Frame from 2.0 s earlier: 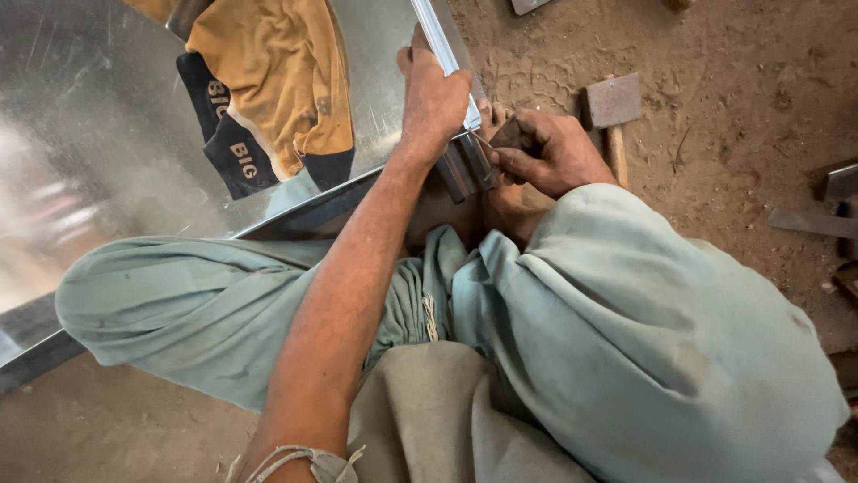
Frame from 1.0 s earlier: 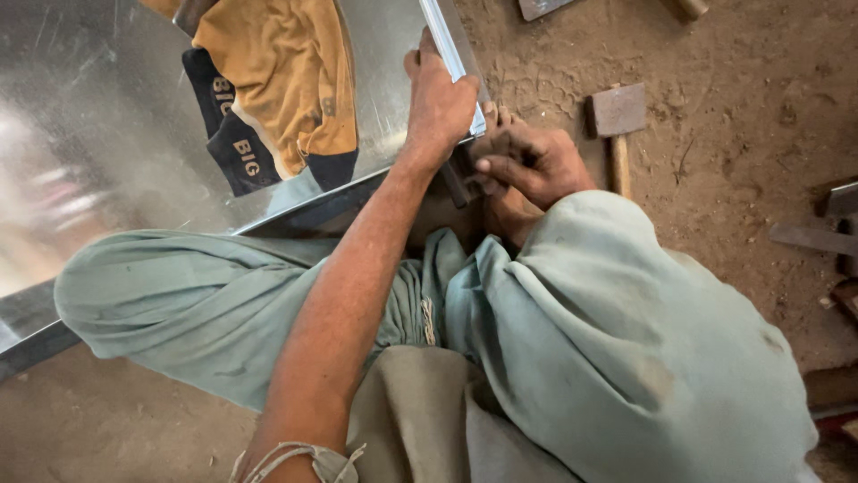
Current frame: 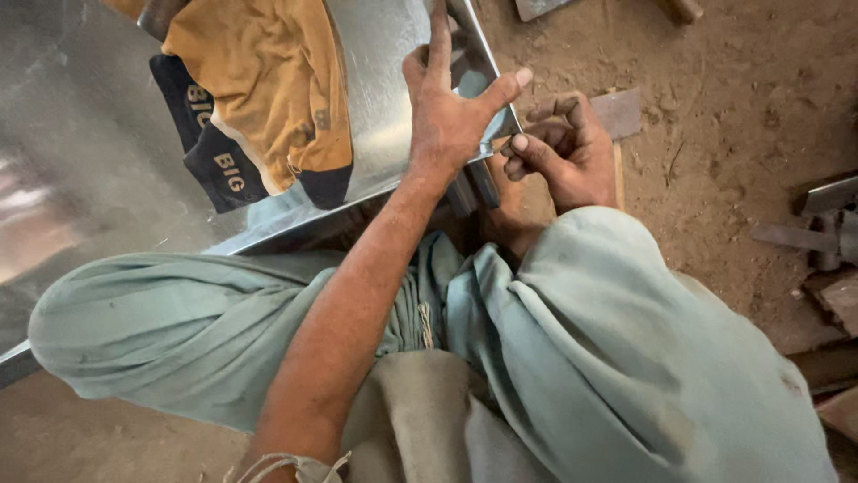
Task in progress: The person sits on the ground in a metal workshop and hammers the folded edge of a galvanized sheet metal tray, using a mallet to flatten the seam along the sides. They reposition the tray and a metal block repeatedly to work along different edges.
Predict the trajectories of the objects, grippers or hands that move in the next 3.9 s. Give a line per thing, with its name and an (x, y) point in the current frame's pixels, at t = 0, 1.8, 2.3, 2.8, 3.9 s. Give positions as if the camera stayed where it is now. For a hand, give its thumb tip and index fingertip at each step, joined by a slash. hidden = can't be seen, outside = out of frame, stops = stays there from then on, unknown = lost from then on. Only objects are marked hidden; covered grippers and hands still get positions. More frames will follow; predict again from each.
galvanized sheet metal tray: (188, 141) (156, 58) (165, 61) (155, 60) (202, 2)
small cross-peen hammer with wooden handle: (682, 8) hidden (591, 152) (555, 134) (512, 72)
left hand: (523, 83)/outside (460, 165)/(456, 152) (456, 157)/(452, 154) (448, 163)/(444, 155) (446, 142)/(453, 128)

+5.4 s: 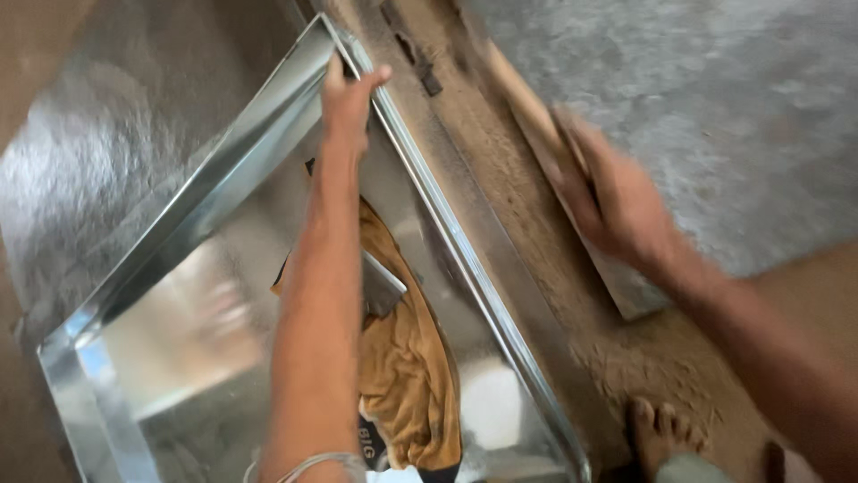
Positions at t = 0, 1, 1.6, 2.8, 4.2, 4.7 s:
galvanized sheet metal tray: (295, 329) (298, 318) (294, 350) (285, 332) stops
small cross-peen hammer with wooden handle: (530, 107) (501, 211) (563, 333) (684, 209) (542, 298) (673, 395)
wedge-shaped metal block with handle: (378, 284) (378, 284) (378, 284) (373, 274) (524, 438) (524, 405)
left hand: (390, 65)/(340, 35) (387, 97)/(377, 128) (486, 270)/(459, 282) (409, 301)/(357, 231) (536, 476)/(518, 400) (532, 424)/(513, 348)
right hand: (562, 185)/(569, 136) (491, 265)/(496, 259) (573, 402)/(573, 386) (654, 263)/(699, 249) (538, 426)/(556, 340) (636, 431)/(669, 389)

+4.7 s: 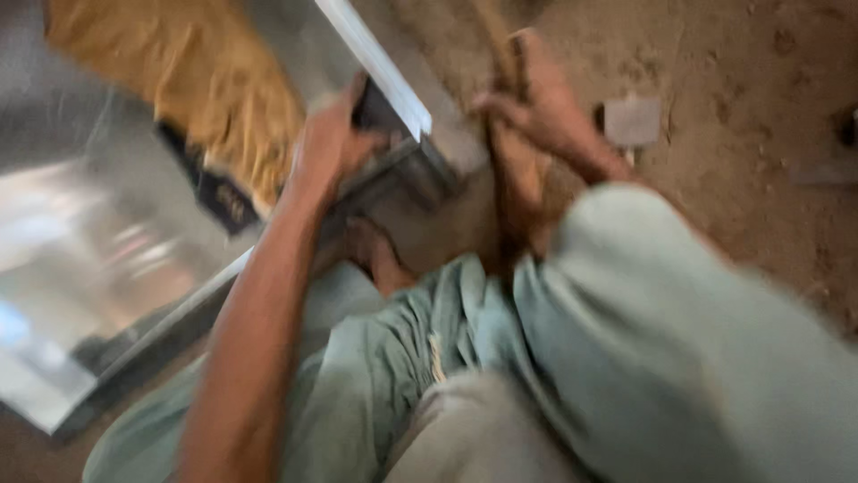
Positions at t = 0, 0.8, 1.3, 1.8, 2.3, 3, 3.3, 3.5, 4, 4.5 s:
galvanized sheet metal tray: (161, 161) (161, 161) (161, 161) (161, 161) (161, 161) (161, 161) (161, 161) (102, 150) (103, 151) (98, 143)
small cross-peen hammer with wooden handle: (500, 47) (565, 80) (525, 108) (581, 167) outside outside outside outside outside outside
wedge-shaped metal block with handle: (375, 118) (358, 119) (349, 131) (330, 152) (111, 54) outside outside outside outside outside
left hand: (391, 142)/(359, 66) (376, 144)/(346, 60) (373, 153)/(334, 81) (338, 169)/(318, 102) (125, 119)/outside outside outside outside outside outside
right hand: (471, 96)/(499, 48) (583, 130)/(586, 91) (545, 151)/(532, 163) (583, 203)/(592, 190) (657, 46)/(671, 45) outside outside outside outside outside

